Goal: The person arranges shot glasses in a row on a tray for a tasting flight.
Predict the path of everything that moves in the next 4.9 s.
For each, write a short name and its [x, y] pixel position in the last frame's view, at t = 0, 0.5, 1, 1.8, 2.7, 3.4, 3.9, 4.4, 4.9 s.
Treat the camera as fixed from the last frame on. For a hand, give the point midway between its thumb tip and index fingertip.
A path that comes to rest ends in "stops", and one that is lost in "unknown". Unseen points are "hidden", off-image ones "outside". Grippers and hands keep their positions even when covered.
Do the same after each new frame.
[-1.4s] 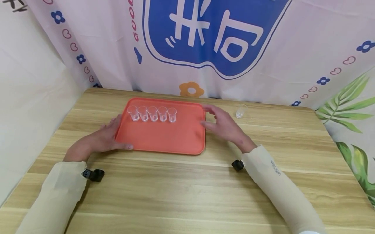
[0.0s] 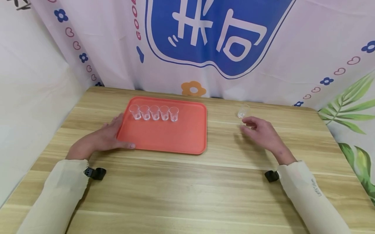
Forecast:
clear shot glass: [243, 112] [243, 112] [243, 112] [243, 112] [244, 113] [244, 112] [242, 113] [233, 113] [220, 111]
right hand: [236, 124] [243, 122] [243, 115] [239, 110] [237, 111] [238, 112] [236, 112] [227, 112] [213, 111]

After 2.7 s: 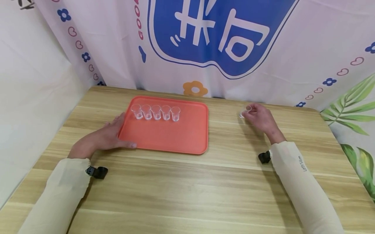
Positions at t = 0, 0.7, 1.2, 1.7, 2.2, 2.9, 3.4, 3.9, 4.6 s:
clear shot glass: [246, 113] [246, 113] [244, 113] [235, 113] [222, 112] [200, 113] [191, 115] [186, 115] [185, 115]
right hand: [239, 112] [239, 112] [238, 112] [228, 112] [215, 112] [193, 114] [184, 115] [179, 116] [179, 116]

